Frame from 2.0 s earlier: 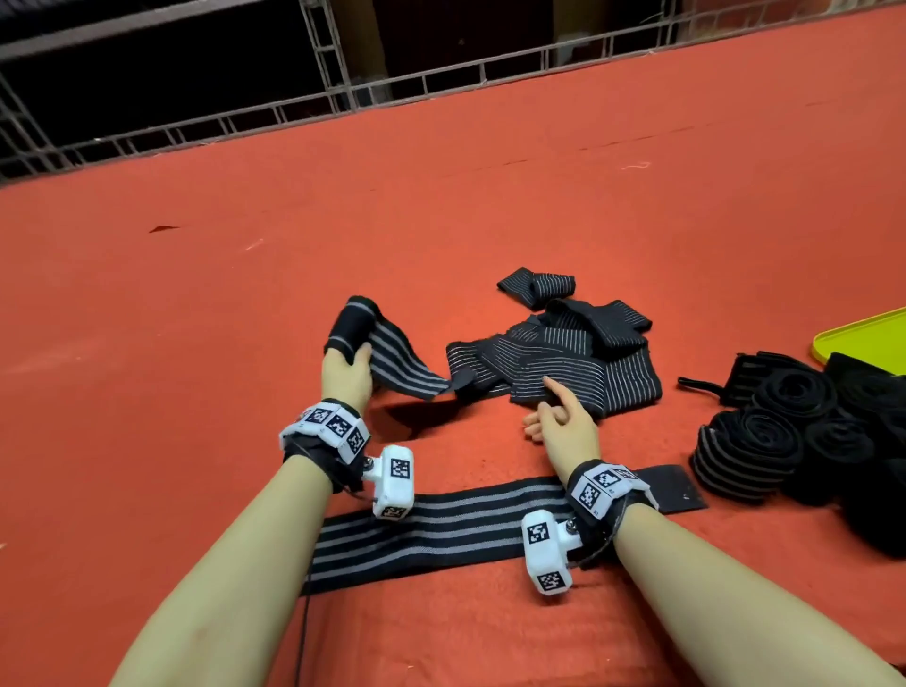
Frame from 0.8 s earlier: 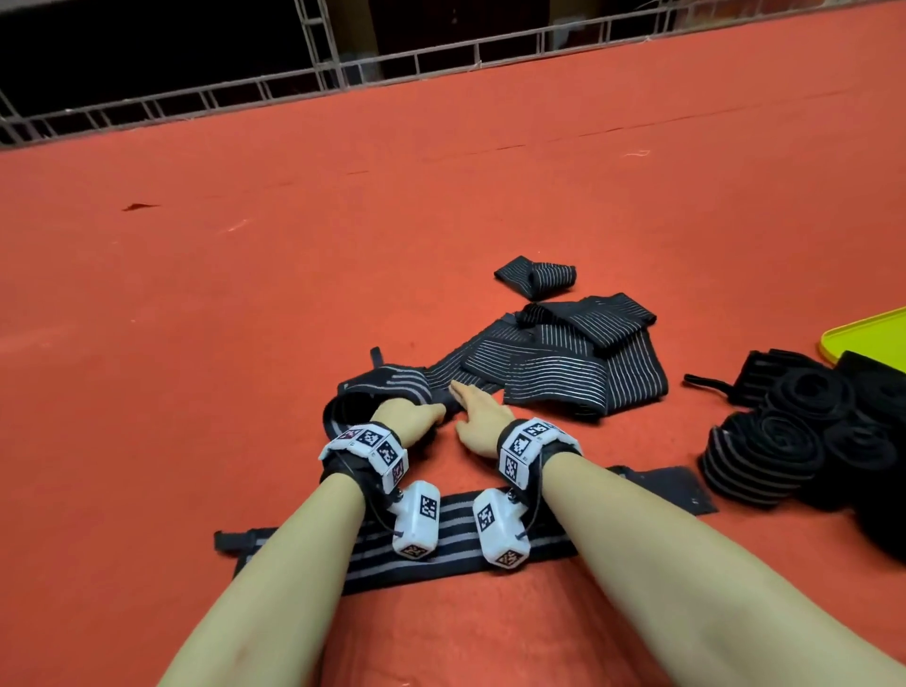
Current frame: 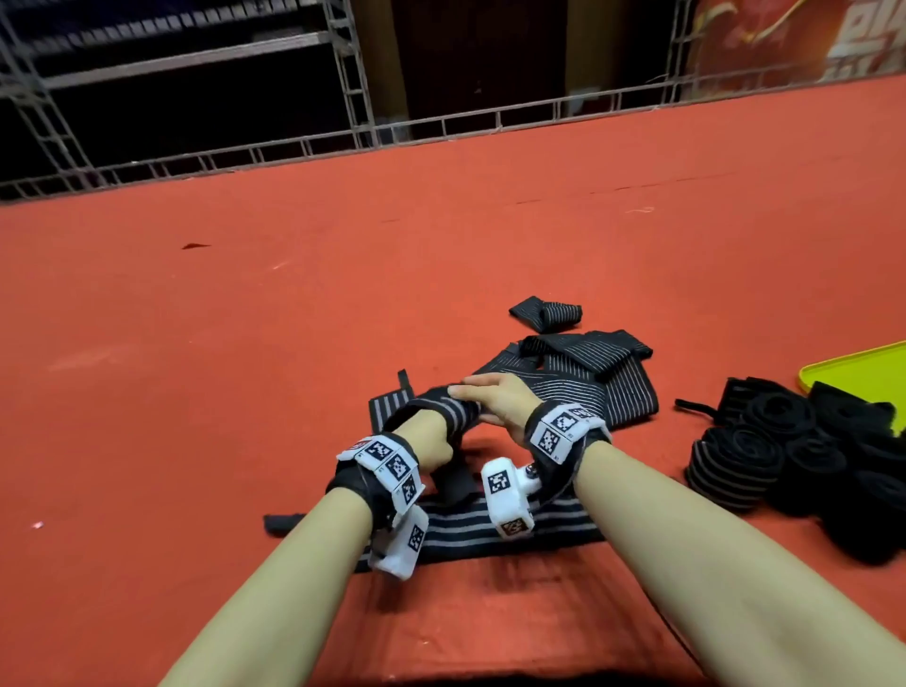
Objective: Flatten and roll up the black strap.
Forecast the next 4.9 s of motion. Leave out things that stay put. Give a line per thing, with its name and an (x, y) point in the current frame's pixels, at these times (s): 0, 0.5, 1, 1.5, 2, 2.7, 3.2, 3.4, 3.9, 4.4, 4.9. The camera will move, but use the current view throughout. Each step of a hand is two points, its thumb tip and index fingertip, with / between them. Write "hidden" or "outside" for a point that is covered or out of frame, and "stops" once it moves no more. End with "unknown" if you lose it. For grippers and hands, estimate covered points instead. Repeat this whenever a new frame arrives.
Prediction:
black strap with wide grey stripes and velcro patch: (436, 411) (456, 381) (465, 358) (472, 421) (463, 496) (460, 505) stops
left hand: (440, 447)/(442, 451) (430, 426)/(427, 409) (352, 383)/(361, 381) (297, 430)/(302, 431) (291, 492)/(296, 493) (277, 505)/(281, 504) (275, 521)/(272, 530) (297, 525)/(274, 533) (285, 520)/(258, 525) (280, 522)/(266, 530) (288, 543)/(266, 536)
right hand: (446, 389)/(455, 387) (500, 360)/(517, 351) (562, 332)/(536, 335) (620, 376)/(597, 390) (644, 453)/(634, 446) (658, 470)/(663, 478) (666, 477)/(669, 477) (649, 488)/(661, 480) (646, 479)/(659, 477) (659, 483)/(673, 479) (656, 485)/(662, 487)

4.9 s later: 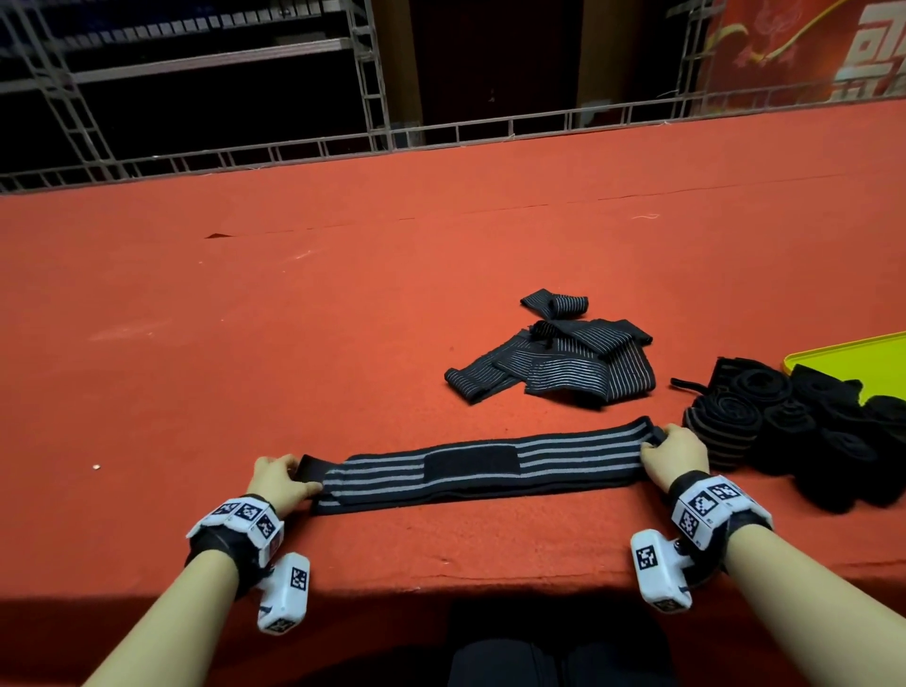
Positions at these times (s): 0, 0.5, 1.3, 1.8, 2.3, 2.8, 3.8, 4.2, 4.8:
black strap with wide grey stripes and velcro patch: (473, 462) (473, 461) (474, 463) (472, 464) (472, 465) (489, 462) (507, 461) (461, 468) (469, 466)
left hand: (322, 487)/(302, 481) (318, 496)/(320, 476) (316, 485)/(318, 489) (306, 494)/(314, 489) (316, 488)/(295, 482) (463, 448)/(473, 446) (493, 467)/(496, 459) (619, 454)/(627, 454) (641, 442)/(630, 438)

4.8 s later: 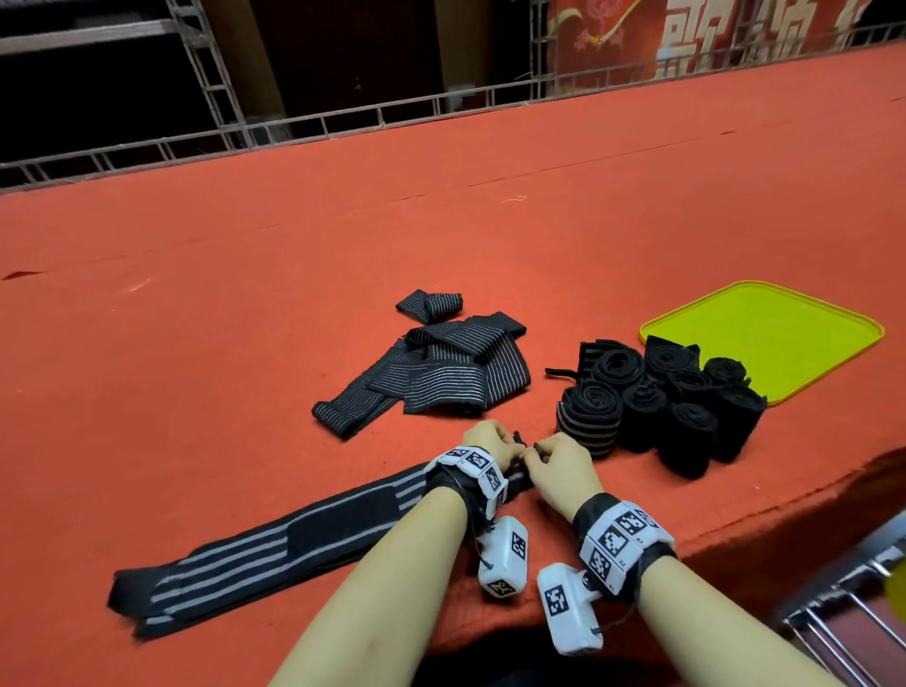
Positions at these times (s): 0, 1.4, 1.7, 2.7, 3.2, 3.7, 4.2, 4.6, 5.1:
black strap with wide grey stripes and velcro patch: (344, 520) (337, 521) (334, 524) (312, 531) (307, 534) (291, 538) (284, 541) (277, 547) (339, 527)
left hand: (523, 445)/(510, 446) (507, 447)/(497, 460) (495, 448)/(492, 458) (463, 454)/(451, 471) (430, 470)/(430, 484) (426, 465)/(408, 495) (415, 472)/(404, 491) (403, 459)/(387, 496) (314, 496)/(313, 486)
right hand: (528, 449)/(536, 471) (502, 465)/(520, 454) (495, 471)/(516, 454) (461, 475)/(481, 467) (443, 481)/(459, 477) (419, 483)/(438, 466) (415, 484)/(429, 467) (398, 485)/(411, 479) (356, 502)/(392, 501)

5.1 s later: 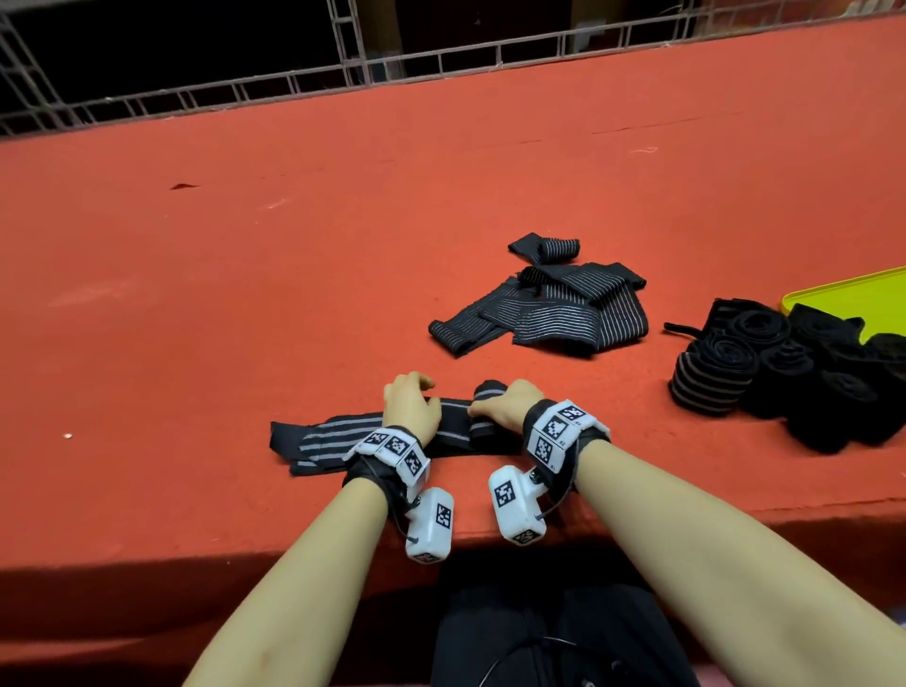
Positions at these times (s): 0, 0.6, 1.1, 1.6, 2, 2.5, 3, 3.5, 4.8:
black strap with wide grey stripes and velcro patch: (450, 425) (483, 429) (465, 427) (487, 421) (491, 430) (489, 431) (484, 433) (502, 431) (520, 411)
left hand: (431, 396)/(429, 387) (481, 405)/(448, 406) (411, 410)/(377, 408) (418, 405)/(395, 408) (427, 427)/(401, 422) (405, 434)/(384, 430) (399, 434)/(373, 414) (474, 449)/(469, 438) (540, 420)/(511, 425)
right hand: (469, 406)/(500, 413) (512, 404)/(555, 385) (518, 401)/(562, 386) (546, 393)/(590, 376) (554, 407)/(588, 384) (555, 407)/(590, 386) (545, 408)/(579, 386) (546, 385)/(561, 393) (521, 402)/(544, 413)

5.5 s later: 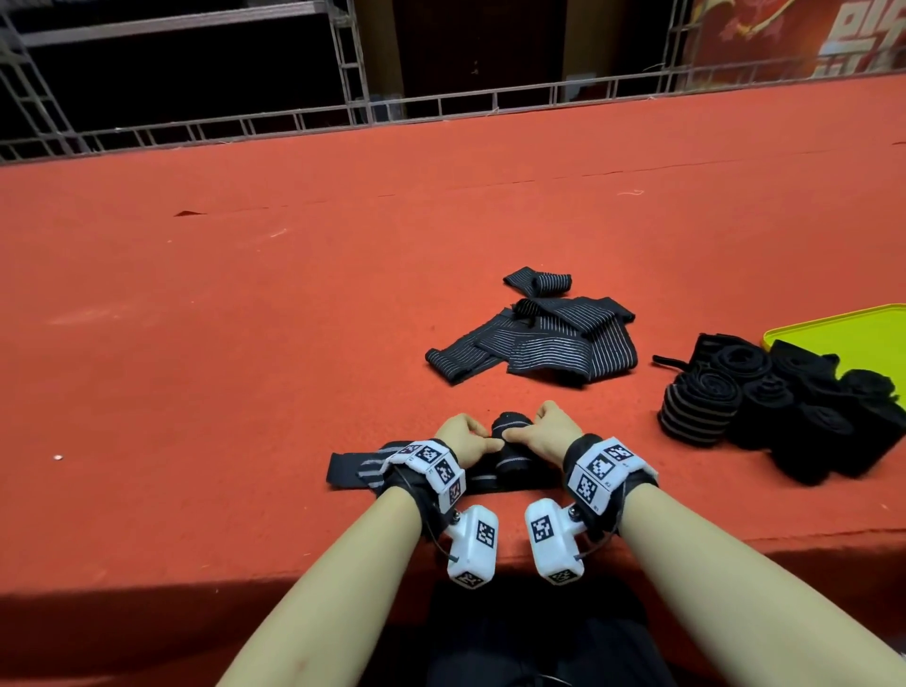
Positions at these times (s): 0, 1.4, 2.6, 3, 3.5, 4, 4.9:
black strap with wide grey stripes and velcro patch: (510, 446) (458, 460) (398, 458) (380, 460) (367, 463) (347, 469) (335, 459)
left hand: (500, 443)/(490, 444) (462, 436)/(442, 447) (394, 430)/(382, 449) (391, 441)/(365, 462) (352, 444)/(339, 465) (348, 432)/(324, 469) (359, 461)/(314, 444)
right hand: (503, 433)/(534, 419) (453, 447)/(462, 439) (371, 448)/(410, 448) (366, 455)/(403, 456) (346, 448)/(391, 445) (339, 461)/(357, 460) (361, 459)/(350, 450)

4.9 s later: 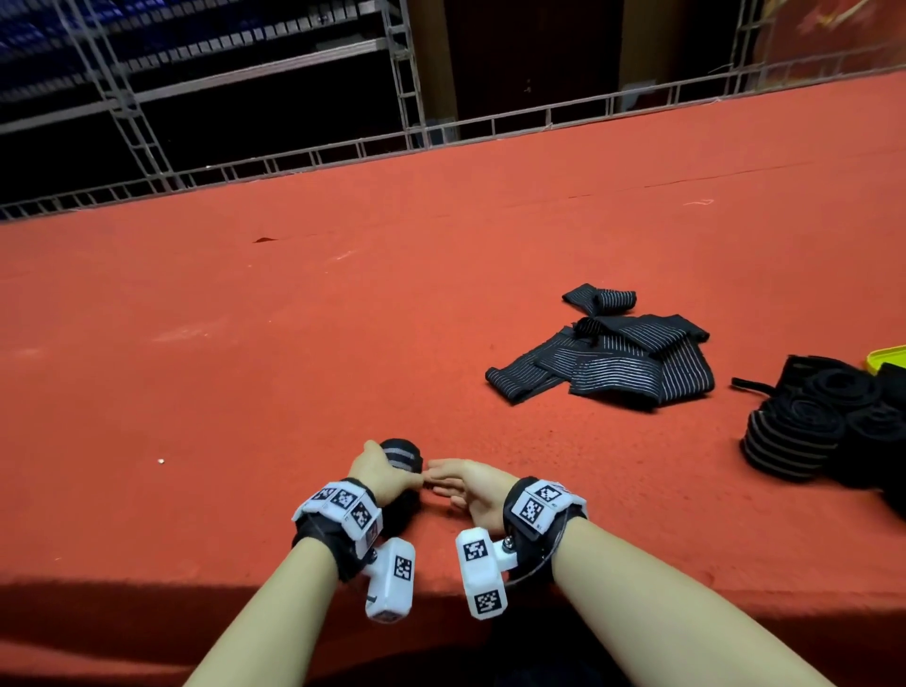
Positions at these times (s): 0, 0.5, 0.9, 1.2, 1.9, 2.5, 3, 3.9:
black strap with wide grey stripes and velcro patch: (401, 475) (372, 487) (344, 491) (385, 456) (650, 417) (673, 413) (718, 358) (769, 379)
left hand: (423, 478)/(381, 458) (380, 483)/(377, 473) (347, 483)/(356, 483) (394, 451)/(392, 440) (686, 440)/(642, 384) (700, 433)/(693, 390) (742, 374)/(730, 334) (775, 390)/(785, 372)
right hand: (426, 476)/(416, 466) (418, 478)/(417, 482) (409, 476)/(413, 486) (419, 445)/(419, 447) (666, 405)/(680, 402) (694, 399)/(695, 391) (687, 440)/(673, 428) (682, 423)/(662, 421)

